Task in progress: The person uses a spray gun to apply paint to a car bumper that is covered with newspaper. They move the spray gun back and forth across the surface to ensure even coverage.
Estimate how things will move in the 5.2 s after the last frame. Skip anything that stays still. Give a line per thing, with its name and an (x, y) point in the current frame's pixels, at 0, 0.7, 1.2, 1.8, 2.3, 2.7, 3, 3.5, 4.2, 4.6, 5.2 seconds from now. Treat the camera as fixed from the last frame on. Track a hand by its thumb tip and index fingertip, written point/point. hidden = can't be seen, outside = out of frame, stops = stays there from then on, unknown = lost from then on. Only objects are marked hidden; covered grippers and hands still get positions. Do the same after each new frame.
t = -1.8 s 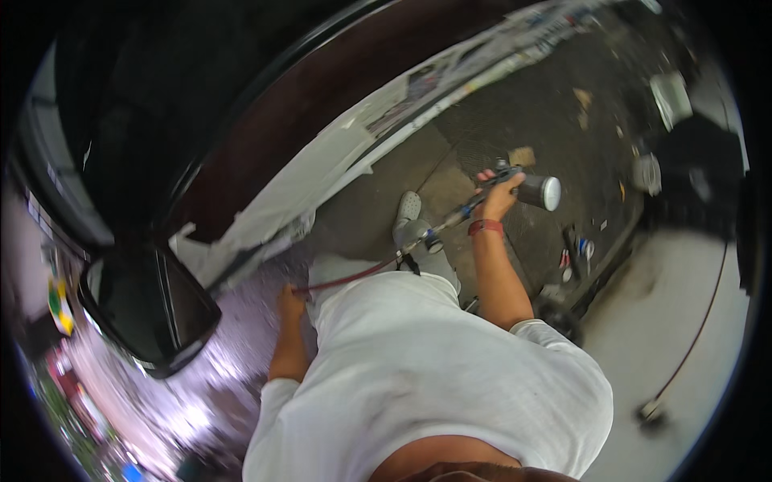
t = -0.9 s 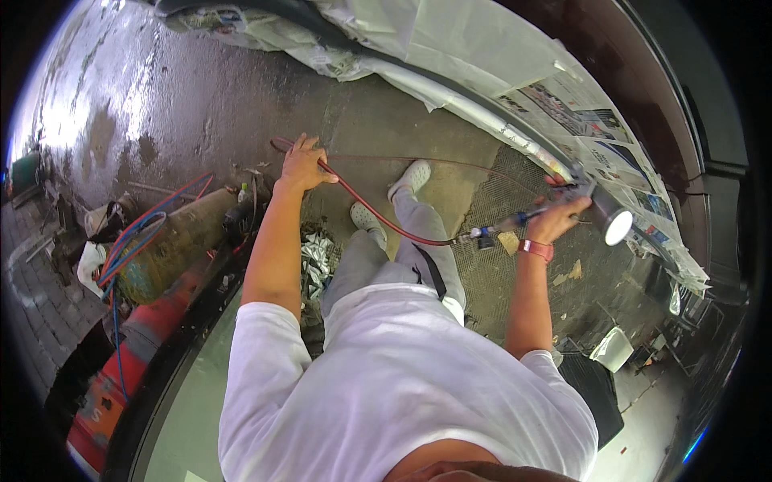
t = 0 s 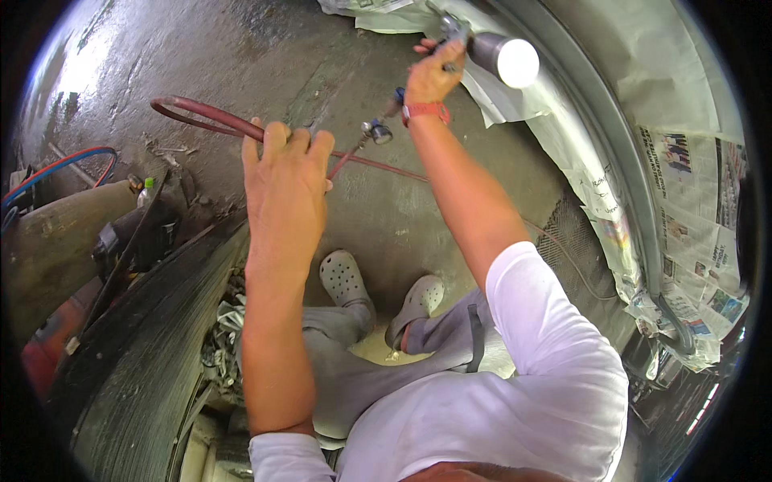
paint spray gun with cup: (458, 42) (565, 163) (608, 248) (549, 148) (439, 10) (561, 127) (610, 234) (640, 268) (517, 34) (536, 25) (635, 251)
red air hose: (229, 120) (376, 138) (417, 164) (369, 159) (300, 139) (363, 149) (434, 192) (447, 176) (283, 140) (280, 141) (441, 191)
left hand: (324, 180)/(322, 150) (429, 227)/(441, 191) (468, 242)/(483, 209) (398, 113)/(376, 78) (336, 77)/(301, 55) (404, 102)/(380, 70) (471, 165)/(463, 127) (466, 144)/(457, 105) (297, 53)/(272, 34) (324, 48)/(296, 29) (481, 169)/(470, 129)
right hand: (455, 41)/(460, 33) (569, 163)/(563, 150) (619, 246)/(610, 234) (557, 158)/(541, 133) (440, 10)/outside (566, 131)/(542, 117) (616, 240)/(601, 223) (649, 271)/(636, 253) (525, 30)/(497, 23) (551, 24)/(507, 25) (646, 251)/(628, 236)

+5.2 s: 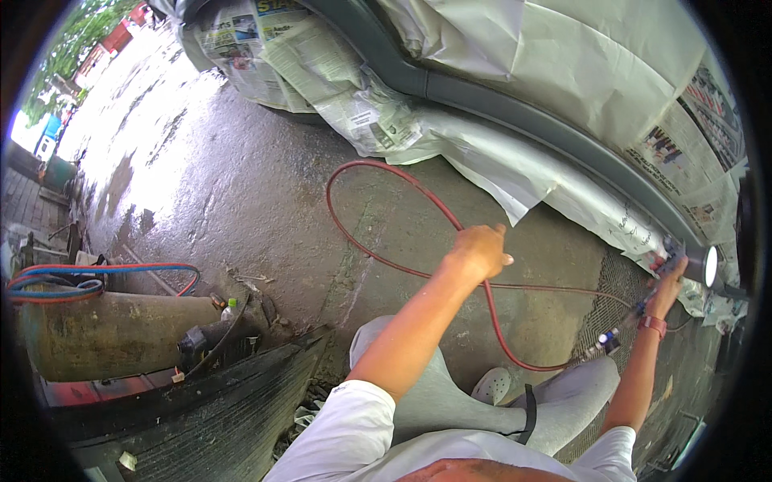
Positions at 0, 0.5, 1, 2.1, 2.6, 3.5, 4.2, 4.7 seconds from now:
paint spray gun with cup: (675, 263) (668, 230) (505, 121) (689, 239) (711, 284) (539, 121) (629, 231) (636, 265)
red air hose: (487, 289) (456, 277) (366, 296) (489, 283) (523, 281) (384, 280) (455, 292) (446, 273)
left hand: (509, 260)/(494, 230) (475, 230)/(452, 204) (375, 198)/(346, 186) (511, 242)/(496, 217) (535, 257)/(518, 233) (404, 206)/(377, 189) (481, 251)/(466, 221) (466, 235)/(448, 208)
right hand: (684, 256)/(666, 254) (678, 218)/(659, 216) (508, 114)/(491, 122) (702, 234)/(682, 232) (720, 273)/(707, 271) (542, 115)/(520, 123) (638, 236)/(619, 225) (644, 266)/(629, 253)

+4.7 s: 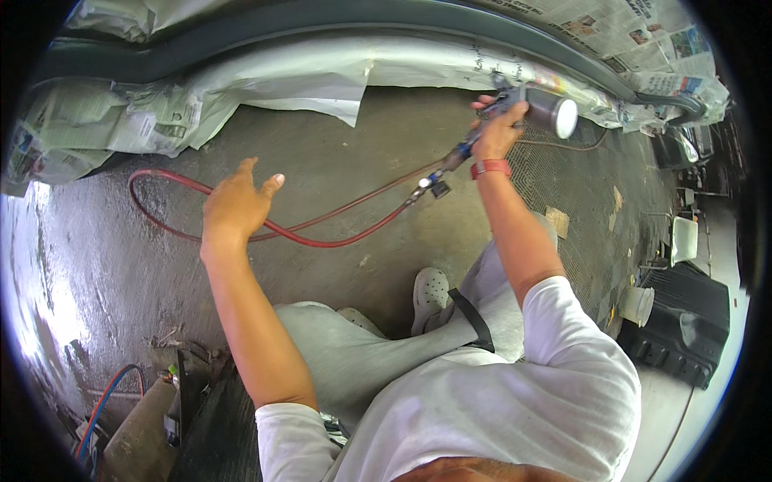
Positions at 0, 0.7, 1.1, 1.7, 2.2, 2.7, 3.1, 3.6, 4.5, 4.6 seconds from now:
paint spray gun with cup: (513, 104) (232, 93) (476, 88) (578, 96) (617, 84) (651, 120) (644, 103) (619, 88) (661, 126) (661, 127)
red air hose: (283, 231) (230, 287) (285, 219) (329, 251) (615, 231) (656, 194) (675, 258) (667, 336) (666, 216) (664, 213)
left hand: (277, 180)/(248, 163) (217, 213)/(185, 199) (279, 182)/(250, 159) (241, 225)/(217, 198) (332, 258)/(298, 232) (562, 242)/(540, 237) (541, 345)/(517, 351) (536, 419)/(519, 425) (617, 250)/(606, 250) (615, 244)/(604, 245)
right hand: (524, 101)/(498, 93) (240, 93)/(230, 89) (488, 89)/(464, 79) (587, 97)/(560, 95) (627, 77)/(604, 79) (660, 109)/(647, 110) (651, 99)/(635, 100) (626, 76)/(612, 84) (666, 121)/(655, 122) (666, 123)/(655, 123)

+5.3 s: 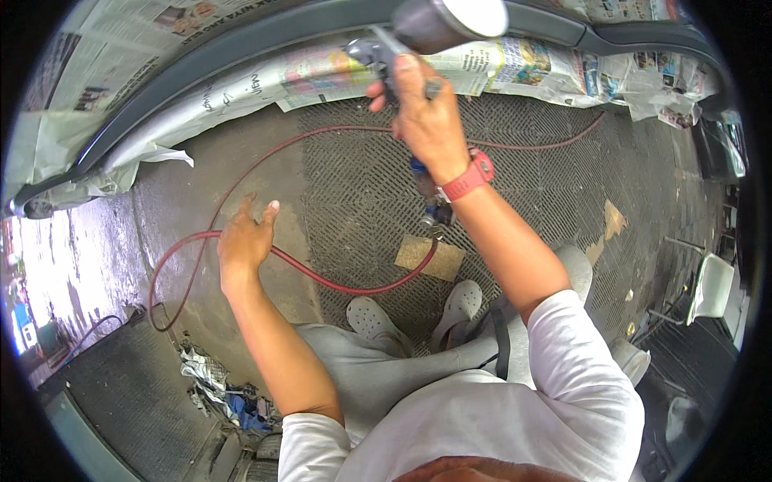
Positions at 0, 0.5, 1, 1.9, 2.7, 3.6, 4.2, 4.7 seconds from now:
paint spray gun with cup: (398, 58) (537, 77) (621, 124) (507, 96) (418, 91) (464, 100) (610, 109) (452, 86)
red air hose: (292, 261) (339, 238) (365, 211) (331, 223) (266, 235) (285, 237) (313, 210) (290, 239)
left hand: (274, 210)/(249, 202) (329, 193)/(302, 173) (345, 185)/(319, 163) (323, 185)/(295, 164) (239, 190)/(216, 187) (270, 201)/(248, 184) (296, 179)/(273, 161) (282, 183)/(259, 170)
right hand: (393, 61)/(380, 49) (547, 82)/(514, 74) (628, 124)/(604, 110) (516, 103)/(488, 91) (426, 91)/(405, 79) (472, 108)/(453, 90) (621, 108)/(590, 94) (478, 75)/(435, 70)

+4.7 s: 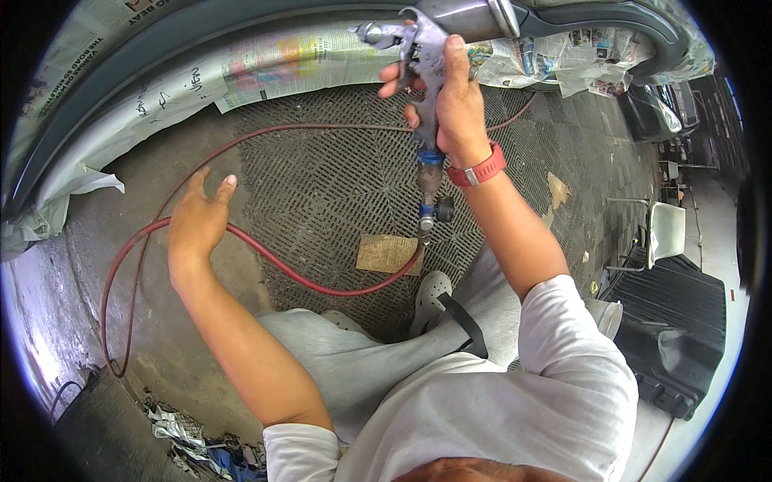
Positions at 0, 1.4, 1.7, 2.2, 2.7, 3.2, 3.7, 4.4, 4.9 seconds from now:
paint spray gun with cup: (428, 51) outside (87, 87) (281, 77) (231, 82) (309, 90) (152, 122) (494, 83) (567, 85)
red air hose: (251, 241) (224, 255) (187, 284) (197, 289) (196, 295) (207, 292) (207, 297) (263, 218) (348, 183)
left hand: (231, 180)/(202, 172) (203, 190)/(176, 186) (149, 236)/(128, 239) (166, 229)/(143, 225) (168, 226)/(143, 223) (174, 225)/(147, 220) (168, 239)/(143, 236) (239, 188)/(213, 169) (285, 185)/(259, 154)
right hand: (460, 35)/(406, 40) outside (71, 101)/(96, 82) (274, 89)/(277, 66) (233, 86)/(227, 83) (298, 97)/(291, 83) (155, 122)/(150, 120) (503, 83)/(477, 77) (574, 83)/(552, 76)

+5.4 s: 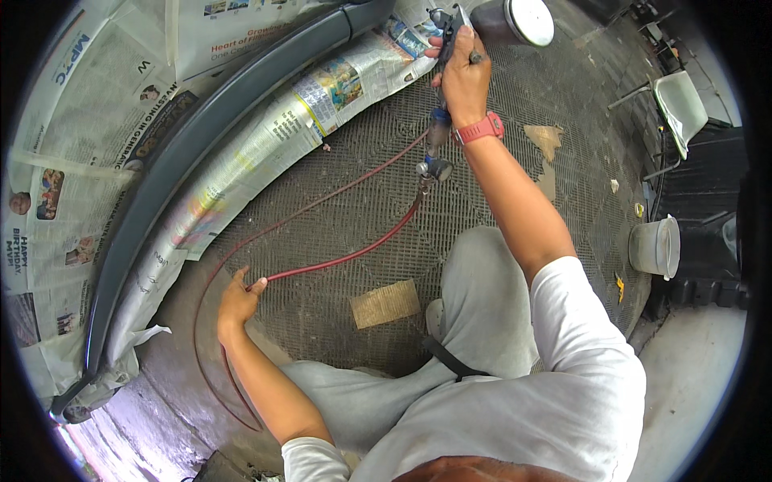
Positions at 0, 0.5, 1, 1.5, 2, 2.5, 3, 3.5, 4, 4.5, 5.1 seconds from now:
paint spray gun with cup: (461, 29) outside outside hidden hidden outside outside (474, 15) (475, 33) (396, 64) (485, 20)
red air hose: (289, 274) (319, 296) (419, 429) (653, 327) (658, 111) (627, 254) (640, 227) (525, 199) (428, 198) (407, 224) (465, 155)
left hand: (264, 282)/(244, 267) (304, 324)/(283, 313) (368, 432)/(350, 426) (420, 400)/(395, 393) (494, 301)/(461, 303) (549, 338)/(523, 346) (580, 306)/(556, 316) (479, 226)/(446, 234) (379, 187)/(341, 197) (371, 197)/(337, 209) (433, 144)/(403, 144)
right hand: (461, 28)/(438, 32) outside outside unknown

